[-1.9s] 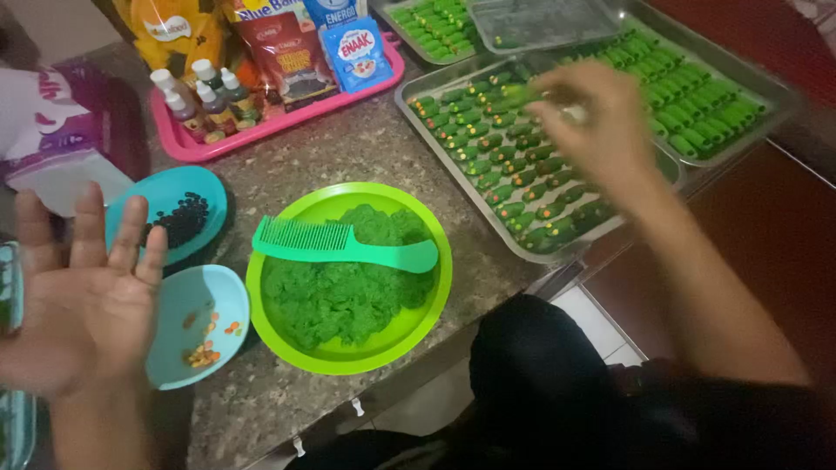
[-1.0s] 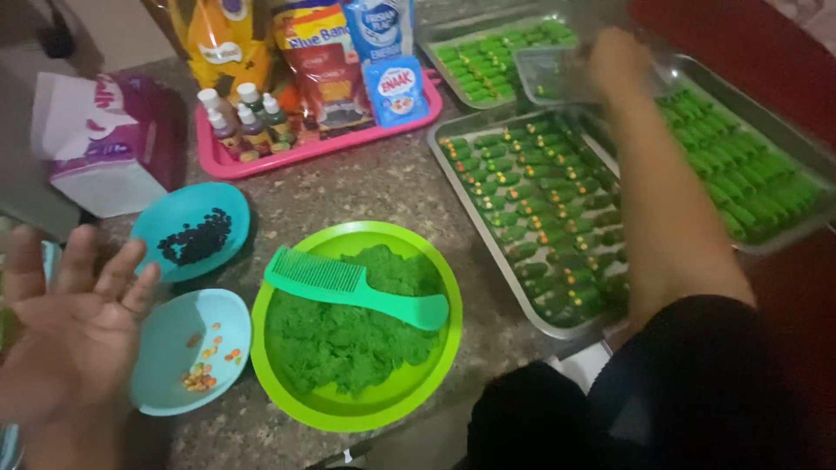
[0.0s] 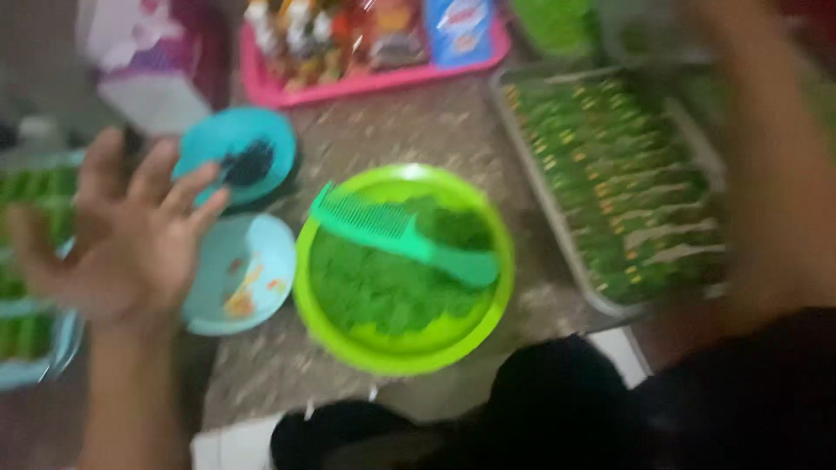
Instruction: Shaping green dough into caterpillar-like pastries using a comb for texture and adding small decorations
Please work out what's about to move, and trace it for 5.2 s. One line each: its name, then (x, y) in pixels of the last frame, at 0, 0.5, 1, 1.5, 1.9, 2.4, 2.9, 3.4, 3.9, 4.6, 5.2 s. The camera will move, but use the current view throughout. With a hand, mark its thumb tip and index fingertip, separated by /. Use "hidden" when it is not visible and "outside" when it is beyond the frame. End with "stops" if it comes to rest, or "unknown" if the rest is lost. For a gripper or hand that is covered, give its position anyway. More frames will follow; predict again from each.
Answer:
left hand: (15, 211)/(113, 136) outside/(112, 142) outside/(101, 151) (285, 170)/(366, 128) (308, 168)/(401, 141) (311, 201)/(351, 132) (291, 192)/(371, 142) (279, 171)/(325, 131) (283, 294)/(198, 173) (211, 200)/(309, 133) (265, 232)/(337, 151)
right hand: (610, 34)/(611, 32) (396, 311)/(375, 283) (392, 305)/(379, 285) (351, 251)/(347, 222) (347, 268)/(341, 245) (239, 369)/(153, 212) (190, 458)/(61, 274) (197, 425)/(109, 262) (193, 329)/(170, 160) (225, 191)/(177, 93) (173, 336)/(118, 162)

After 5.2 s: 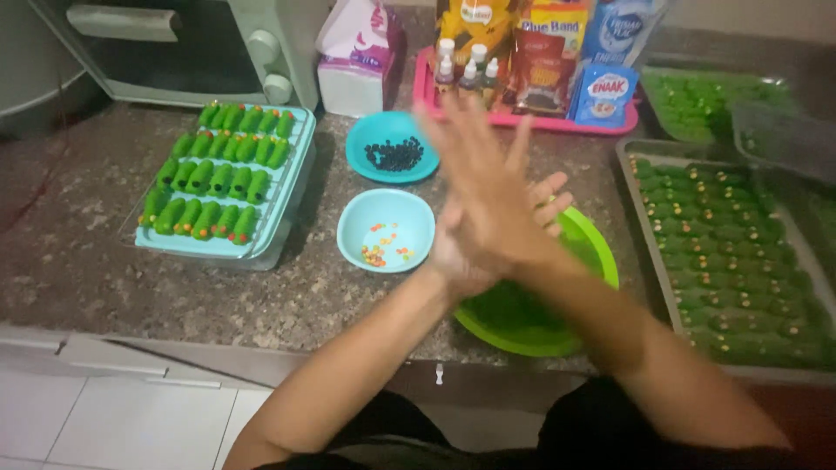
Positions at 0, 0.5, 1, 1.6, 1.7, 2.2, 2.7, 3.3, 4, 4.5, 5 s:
green plastic comb: (566, 261) (566, 261) (566, 261) (566, 261) (566, 261) (566, 261) (566, 261) (566, 261) (566, 261) (566, 261) (526, 229)
green caterpillar pastry: hidden hidden hidden hidden hidden hidden hidden hidden (450, 203) (526, 201) (524, 192)
left hand: (463, 188)/(521, 149) (515, 238)/(491, 132) (409, 208)/(415, 117) (392, 227)/(376, 167) (408, 157)/(496, 141) (408, 153)/(434, 114) (404, 156)/(454, 140) (395, 153)/(463, 121) (382, 151)/(488, 130) (369, 151)/(433, 105) (471, 158)/(448, 122)
right hand: (451, 218)/(422, 108) (427, 232)/(402, 143) (474, 153)/(430, 89) (414, 186)/(400, 112) (412, 176)/(383, 126) (415, 236)/(380, 140) (410, 157)/(414, 67) (396, 166)/(397, 81) (453, 212)/(459, 180) (503, 210)/(520, 199) (513, 206)/(522, 178)

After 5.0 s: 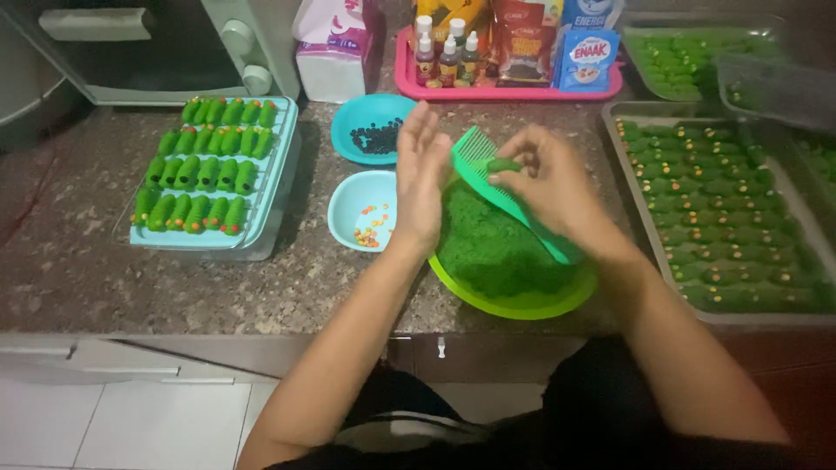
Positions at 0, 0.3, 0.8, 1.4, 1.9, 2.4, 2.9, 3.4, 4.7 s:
green plastic comb: (507, 202) (502, 193) (477, 163) (474, 171) (486, 179) (480, 178) (491, 188) (509, 204) (509, 204)
green caterpillar pastry: (504, 167) (510, 167) (495, 169) (490, 168) (487, 167) (487, 163) (499, 162) (521, 150) (333, 133)
left hand: (445, 136)/(422, 104) (477, 154)/(495, 162) (479, 160)/(487, 149) (466, 157)/(474, 165) (468, 154)/(476, 144) (464, 155)/(477, 142) (472, 159)/(485, 149) (469, 153)/(431, 99) (305, 91)/(342, 57)
right hand: (495, 182)/(501, 154) (493, 183)/(501, 158) (487, 180)/(498, 153) (476, 120)/(479, 69) (508, 117)/(497, 117) (489, 168)/(488, 160) (497, 176)/(497, 157) (527, 160)/(521, 138) (382, 202)/(385, 195)

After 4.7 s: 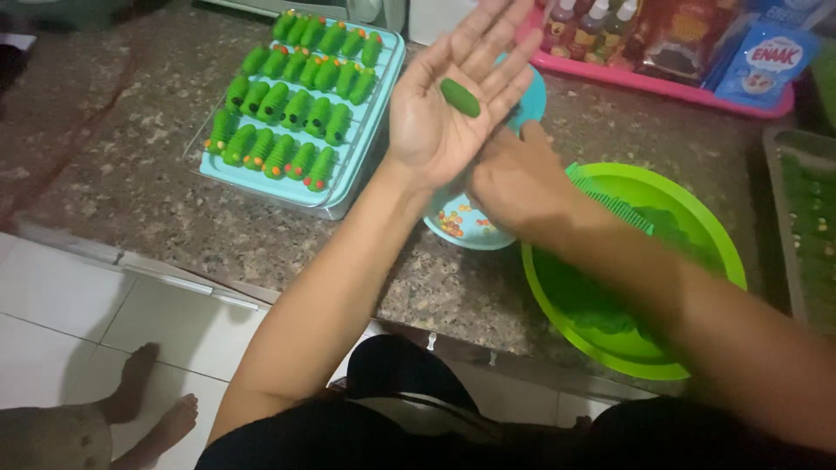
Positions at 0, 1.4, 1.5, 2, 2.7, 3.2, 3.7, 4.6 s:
green caterpillar pastry: (460, 97) (462, 110) (462, 112) (470, 114) (467, 118) (456, 110) stops
left hand: (448, 37)/outside (468, 49)/(503, 19) (468, 50)/(503, 25) (458, 39)/(530, 20) (455, 41)/(525, 25) (404, 32)/(496, 17) (405, 30)/(500, 9) (408, 41)/(502, 3)
right hand: (479, 186)/(483, 178) (468, 168)/(477, 158) (473, 155)/(481, 171) (483, 86)/(490, 88) (488, 110)/(467, 98) (485, 228)/(498, 210) (482, 178)/(479, 183) (447, 125)/(453, 98)

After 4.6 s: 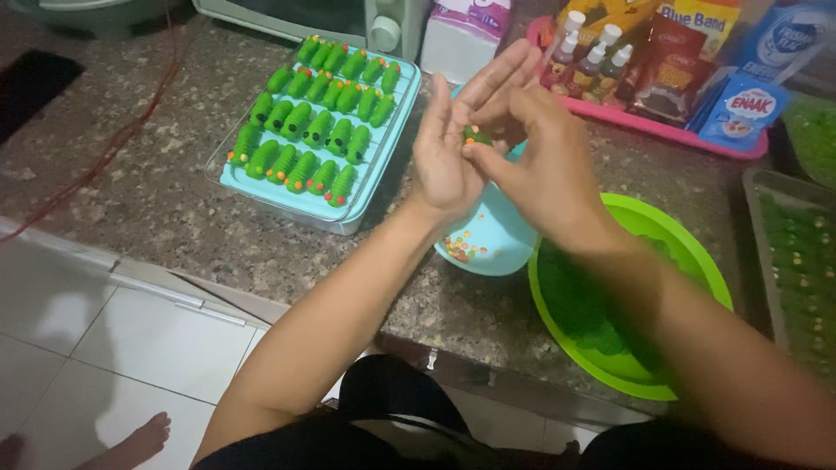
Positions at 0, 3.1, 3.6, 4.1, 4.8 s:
right hand: (467, 153)/(476, 129) outside outside unknown

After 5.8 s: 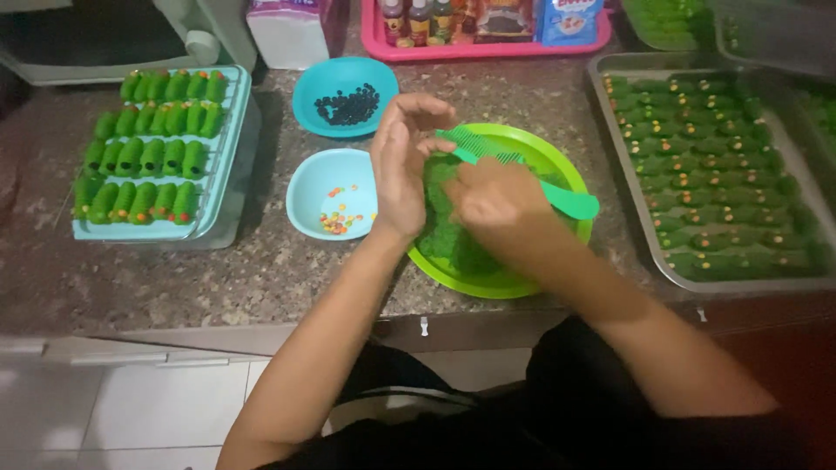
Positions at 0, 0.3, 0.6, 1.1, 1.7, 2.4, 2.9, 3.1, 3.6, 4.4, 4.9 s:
green plastic comb: (509, 164) (498, 155) (490, 152) (521, 171) (460, 131) (460, 131) (460, 131) (460, 131) (460, 131) (460, 131) hidden
small piece of green dough: hidden hidden hidden hidden (499, 141) (499, 164) (509, 169) (507, 158) (507, 162) (507, 161) (506, 139)
left hand: (396, 124)/(439, 107) (393, 121)/(438, 108) (396, 120)/(440, 108) (396, 121)/(441, 111) (484, 147)/(500, 115) (498, 156)/(505, 131) (499, 169)/(502, 159) (505, 167)/(509, 150) (498, 152)/(507, 144) (505, 166)/(508, 146) (437, 105)/(489, 84)
right hand: (456, 211)/(462, 198) (461, 196)/(469, 192) (455, 191)/(464, 186) (443, 196)/(445, 207) (499, 149)/(496, 131) (496, 166)/(499, 149) (501, 174)/(495, 151) (509, 158)/(512, 141) (498, 169)/(507, 155) (497, 177)/(500, 147) (512, 148)/(516, 122)

